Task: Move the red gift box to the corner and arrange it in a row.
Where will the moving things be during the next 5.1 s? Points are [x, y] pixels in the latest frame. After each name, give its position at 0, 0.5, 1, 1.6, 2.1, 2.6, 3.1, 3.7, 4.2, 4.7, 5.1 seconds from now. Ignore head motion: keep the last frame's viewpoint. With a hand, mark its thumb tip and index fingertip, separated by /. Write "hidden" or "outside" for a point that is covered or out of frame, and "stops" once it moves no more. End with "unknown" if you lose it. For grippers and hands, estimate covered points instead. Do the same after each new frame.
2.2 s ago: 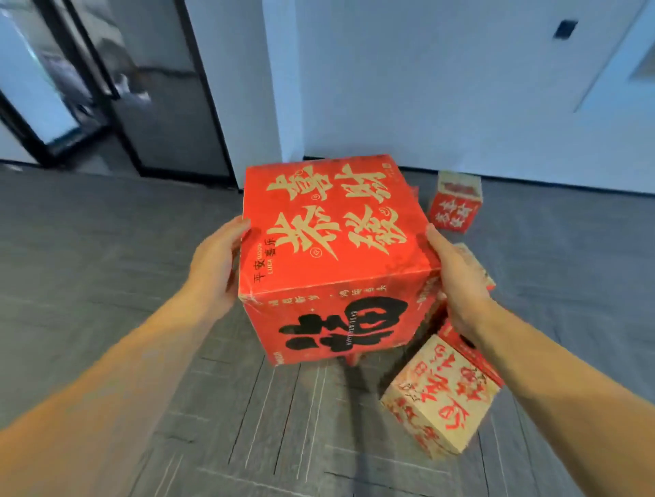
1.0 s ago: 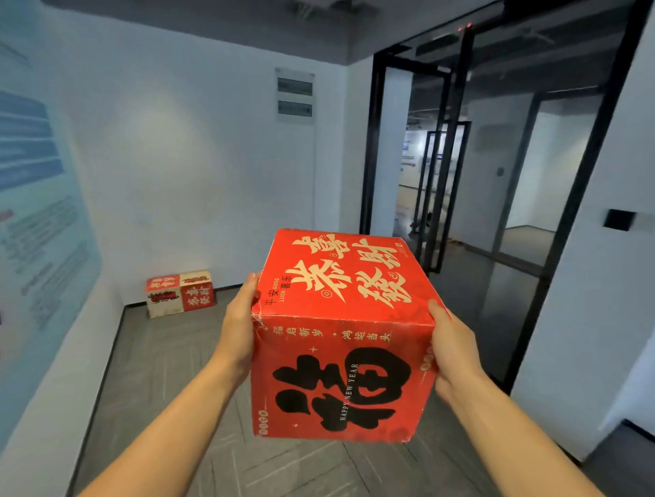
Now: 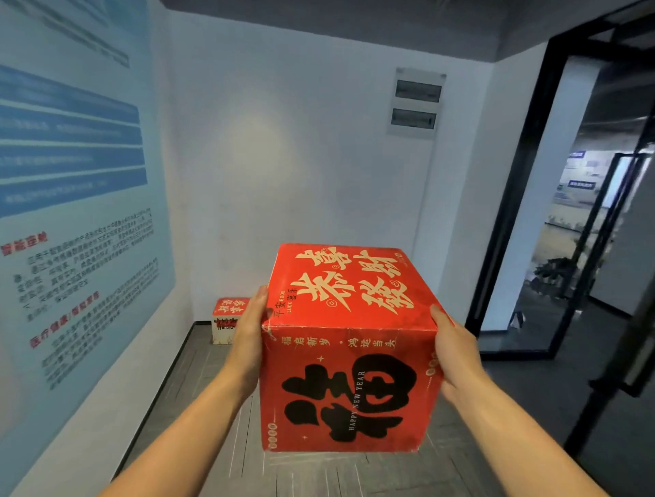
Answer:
red gift box with gold and black calligraphy: [350, 343] [348, 258] [340, 233] [330, 220] [319, 226] [311, 257] [305, 297] [303, 310] [298, 310] stops
left hand: [265, 282]/[289, 290] [310, 217]/[317, 228] [311, 210]/[316, 213] [307, 207]/[310, 205] [300, 216]/[303, 215] [293, 250]/[293, 251] [289, 297]/[287, 295] [291, 311]/[286, 315] [286, 311]/[285, 320] [285, 314]/[286, 319] [286, 305]/[284, 314]
right hand: [432, 304]/[416, 308] [392, 230]/[383, 235] [368, 213]/[362, 217] [351, 205]/[346, 208] [337, 215]/[333, 218] [327, 251]/[323, 253] [322, 297]/[319, 297] [322, 312]/[321, 314] [314, 313]/[311, 313] [313, 313]/[311, 314] [313, 302]/[316, 306]

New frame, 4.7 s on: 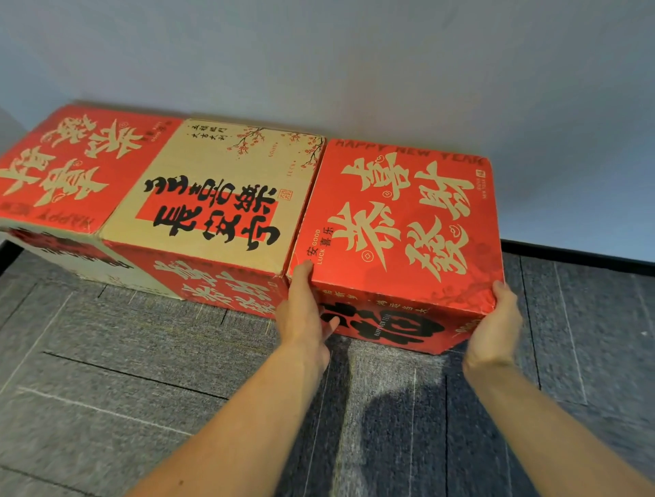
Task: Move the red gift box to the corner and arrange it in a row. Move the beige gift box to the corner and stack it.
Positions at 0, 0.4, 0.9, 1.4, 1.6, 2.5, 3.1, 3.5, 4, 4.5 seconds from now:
red gift box with gold and black calligraphy: [399, 244] [406, 214] [406, 214] [406, 214] [406, 214] [406, 214] hidden hidden hidden hidden
left hand: [312, 262]/[319, 281] [294, 245]/[288, 284] unknown
right hand: [497, 283]/[472, 273] [595, 281]/[561, 281] unknown

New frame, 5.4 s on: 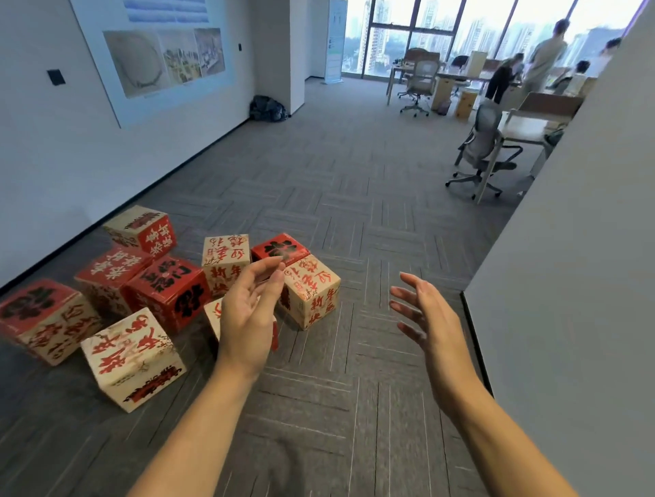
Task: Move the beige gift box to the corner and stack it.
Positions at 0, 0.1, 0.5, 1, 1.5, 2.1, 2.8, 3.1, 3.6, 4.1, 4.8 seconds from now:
beige gift box with red calligraphy: [309, 290] [309, 290] [309, 290] [309, 290] [309, 290] [309, 290] [313, 276] [300, 238] [287, 143] [320, 99] [371, 136]
left hand: [279, 274]/[283, 261] [301, 241]/[304, 232] [334, 162]/[328, 162] [330, 144]/[326, 145] [308, 169]/[303, 174] [300, 263]/[299, 264] [306, 272]/[302, 277] [296, 228]/[287, 230] [298, 118]/[292, 118] [359, 56]/[347, 60] [478, 73]/[453, 87]
right hand: [423, 283]/[400, 271] [420, 242]/[400, 238] [406, 155]/[393, 163] [385, 126]/[377, 137] [339, 147]/[331, 156] [320, 240]/[316, 243] [321, 250]/[320, 251] [315, 210]/[313, 214] [305, 101]/[289, 116] [322, 48]/[301, 55] [348, 41]/[329, 57]

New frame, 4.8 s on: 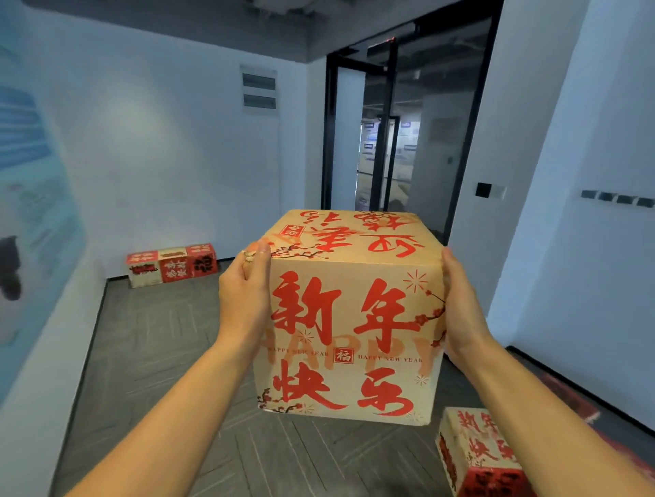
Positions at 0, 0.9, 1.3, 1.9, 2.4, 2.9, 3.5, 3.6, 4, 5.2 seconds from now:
beige gift box with red calligraphy: [353, 313] [220, 223] [178, 212] [163, 189] [151, 177] [144, 171] [133, 169] [131, 172] [128, 185] [136, 238]
left hand: [260, 244]/[277, 250] [159, 194]/[154, 195] [125, 188]/[124, 189] [123, 170]/[122, 173] [119, 162]/[116, 164] [117, 158]/[116, 159] [111, 161]/[108, 161] [110, 164]/[107, 164] [110, 181]/[108, 181] [124, 241]/[121, 240]
right hand: [442, 247]/[420, 246] [263, 194]/[250, 193] [213, 186]/[204, 187] [190, 172]/[184, 172] [173, 162]/[167, 163] [165, 161]/[165, 161] [152, 163]/[150, 163] [149, 166]/[147, 166] [146, 181]/[142, 181] [153, 236]/[152, 235]

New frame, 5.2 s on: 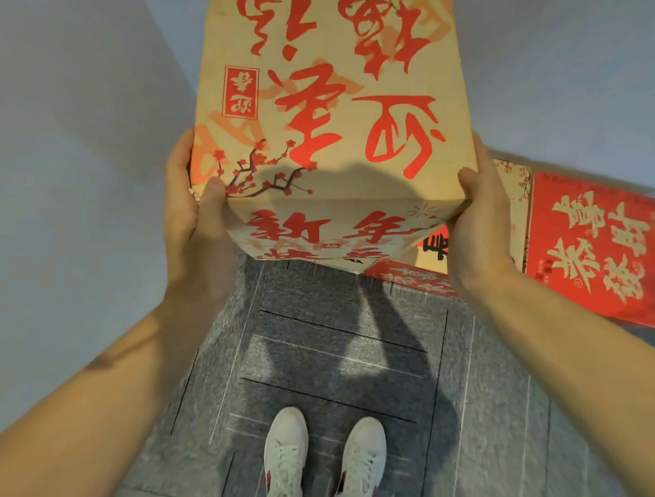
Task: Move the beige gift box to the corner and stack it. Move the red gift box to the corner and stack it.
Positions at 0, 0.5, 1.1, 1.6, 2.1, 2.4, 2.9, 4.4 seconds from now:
beige gift box with red calligraphy: [330, 133] [326, 109] [326, 95] [323, 100] [335, 78] [335, 78] [335, 78] hidden
left hand: [218, 184]/[203, 142] [203, 140]/[196, 136] [204, 114]/[204, 126] [204, 127]/[206, 139] outside unknown
right hand: [464, 177]/[455, 133] [447, 185]/[423, 167] [445, 165]/[416, 162] [443, 182]/[417, 178] [564, 72]/[552, 51] unknown

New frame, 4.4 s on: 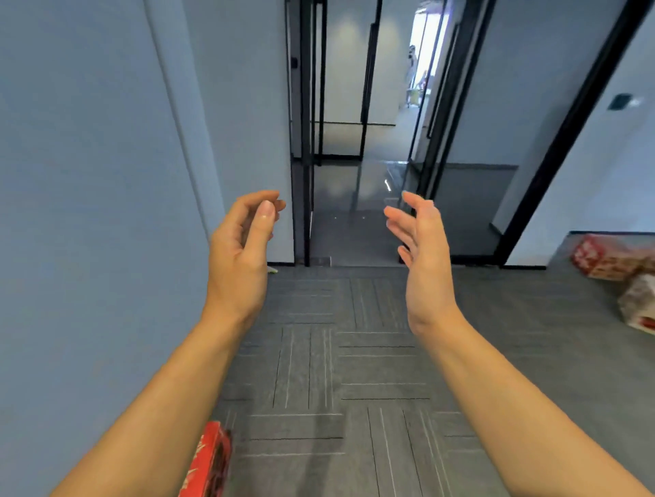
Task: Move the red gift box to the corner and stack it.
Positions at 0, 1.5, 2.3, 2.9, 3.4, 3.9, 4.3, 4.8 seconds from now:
left hand: [267, 205]/[282, 199] outside outside outside outside outside outside outside
right hand: [429, 206]/[398, 190] outside outside outside outside outside outside outside

